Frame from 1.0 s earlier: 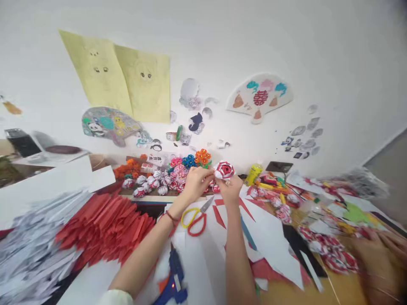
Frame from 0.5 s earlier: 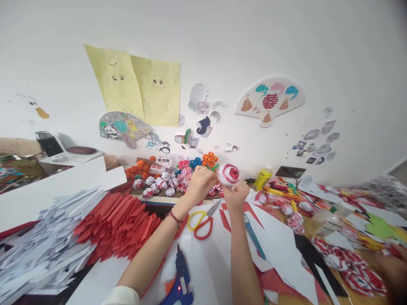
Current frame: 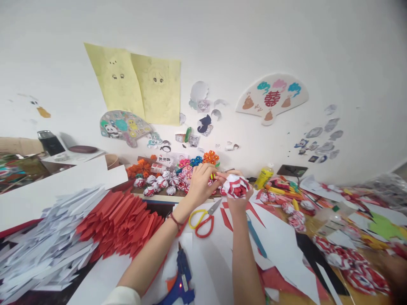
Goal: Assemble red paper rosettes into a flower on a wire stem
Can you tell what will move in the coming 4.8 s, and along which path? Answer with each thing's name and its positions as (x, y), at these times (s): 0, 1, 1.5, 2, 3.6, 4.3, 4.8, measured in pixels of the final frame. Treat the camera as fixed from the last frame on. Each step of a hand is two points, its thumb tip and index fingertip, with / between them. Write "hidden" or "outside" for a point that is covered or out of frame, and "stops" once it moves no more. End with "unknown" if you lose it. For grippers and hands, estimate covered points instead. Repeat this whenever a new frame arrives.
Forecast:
large red and white paper flower: (235, 186) (234, 182) (236, 180) (243, 180) (245, 183) (242, 178) (243, 188)
left hand: (219, 178)/(218, 175) (218, 182)/(216, 189) (221, 183)/(220, 190) (222, 184)/(222, 183) (223, 184)/(222, 185) (219, 186)/(217, 188) (218, 179)/(205, 191)
right hand: (224, 178)/(219, 178) (227, 181)/(228, 185) (227, 181)/(226, 184) (224, 179)/(223, 178) (225, 183)/(222, 180) (218, 185)/(217, 175) (219, 183)/(212, 176)

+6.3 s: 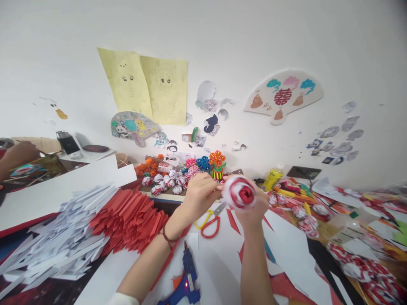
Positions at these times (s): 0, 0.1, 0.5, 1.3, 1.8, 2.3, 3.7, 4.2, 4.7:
large red and white paper flower: (240, 193) (242, 197) (233, 188) (236, 195) (244, 203) (243, 199) (247, 169) (228, 211) (228, 211)
left hand: (221, 185)/(214, 197) (222, 183)/(213, 197) (223, 183)/(217, 196) (222, 188)/(231, 193) (228, 184)/(227, 189) (224, 179)/(218, 195) (195, 197)/(207, 197) (170, 236)/(179, 245) (179, 304)/(175, 281)
right hand: (231, 189)/(225, 192) (231, 189)/(224, 192) (232, 186)/(230, 198) (234, 188)/(239, 201) (240, 189)/(236, 198) (237, 189)/(234, 200) (239, 176)/(244, 176) (229, 215)/(232, 216) (236, 233)/(234, 228)

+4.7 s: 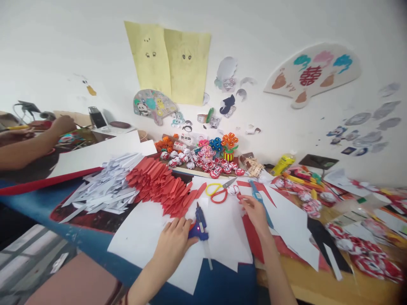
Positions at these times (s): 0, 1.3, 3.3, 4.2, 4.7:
red and white paper rosette: (240, 172) (240, 172) (239, 162) (247, 168) (246, 177)
red and white paper rosette: (215, 174) (215, 174) (215, 174) (216, 173) (228, 179)
left hand: (193, 237)/(190, 224) (189, 214)/(194, 212) (183, 193)/(190, 194) (218, 173)/(216, 169) (226, 183)/(231, 173)
right hand: (241, 200)/(240, 197) (248, 205)/(248, 209) (240, 168)/(244, 157) (245, 173)/(249, 163) (241, 182)/(248, 172)

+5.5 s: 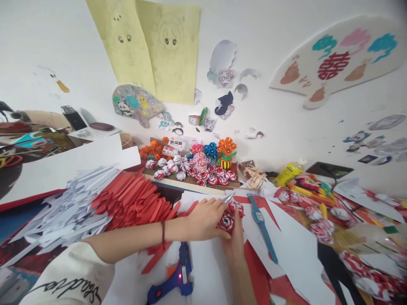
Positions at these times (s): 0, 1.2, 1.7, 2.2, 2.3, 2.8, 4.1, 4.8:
red and white paper rosette: (236, 208) (246, 212) (244, 237) (260, 241) (258, 239) (246, 232) (235, 191) hidden
red and white paper rosette: (226, 222) (236, 223) (235, 251) (246, 250) (245, 249) (231, 241) hidden hidden
red and white paper rosette: (202, 182) (215, 183) (218, 217) (215, 209) (208, 205) stops
left hand: (231, 236)/(227, 210) (213, 187)/(217, 181) (216, 226)/(221, 214) (211, 215)/(215, 205) (209, 211)/(211, 202) (225, 262)/(233, 231) (218, 188)/(215, 181) (206, 215)/(209, 204)
right hand: (236, 208)/(228, 205) (243, 216)/(239, 210) (238, 239)/(247, 229) (255, 242)/(253, 234) (254, 241)/(251, 234) (244, 234)/(239, 225) (229, 193)/(235, 185) (213, 186)/(210, 179)

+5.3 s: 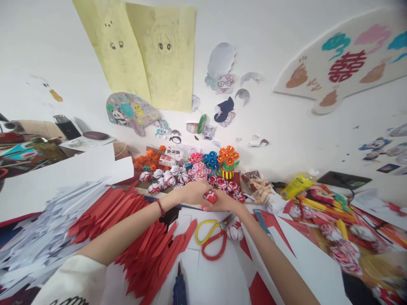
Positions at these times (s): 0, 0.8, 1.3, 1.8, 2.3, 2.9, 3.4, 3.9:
left hand: (211, 206)/(212, 196) (216, 188)/(213, 186) (190, 191)/(190, 195) (190, 199)/(190, 203) (164, 201)/(168, 202) (146, 264)/(151, 271) outside (114, 296)/outside
right hand: (207, 208)/(206, 203) (224, 193)/(221, 193) (214, 200)/(218, 201) (247, 193)/(246, 197) (236, 198)/(235, 200) (218, 204)/(217, 208) (203, 210)/(202, 211) (186, 197)/(188, 192)

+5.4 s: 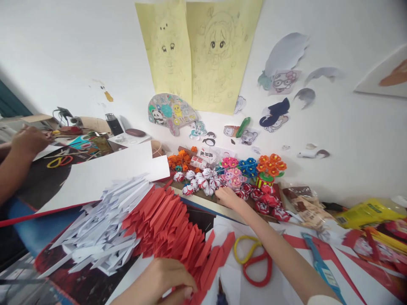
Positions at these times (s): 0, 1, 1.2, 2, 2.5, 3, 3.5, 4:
thin short stick: hidden hidden hidden (234, 178) (251, 169) (279, 179) (280, 191) outside
left hand: (192, 286)/(196, 300) (207, 301)/outside (215, 299)/outside (196, 217)/(194, 214) (212, 198)/(214, 192) (241, 182)/(235, 176) (270, 207)/(258, 206) (231, 221)/(231, 211)
right hand: (217, 200)/(218, 197) (214, 189)/(218, 193) (217, 185)/(220, 190) (237, 180)/(232, 183) (255, 169)/(249, 173) (287, 180)/(278, 187) (302, 193)/(280, 183) unknown

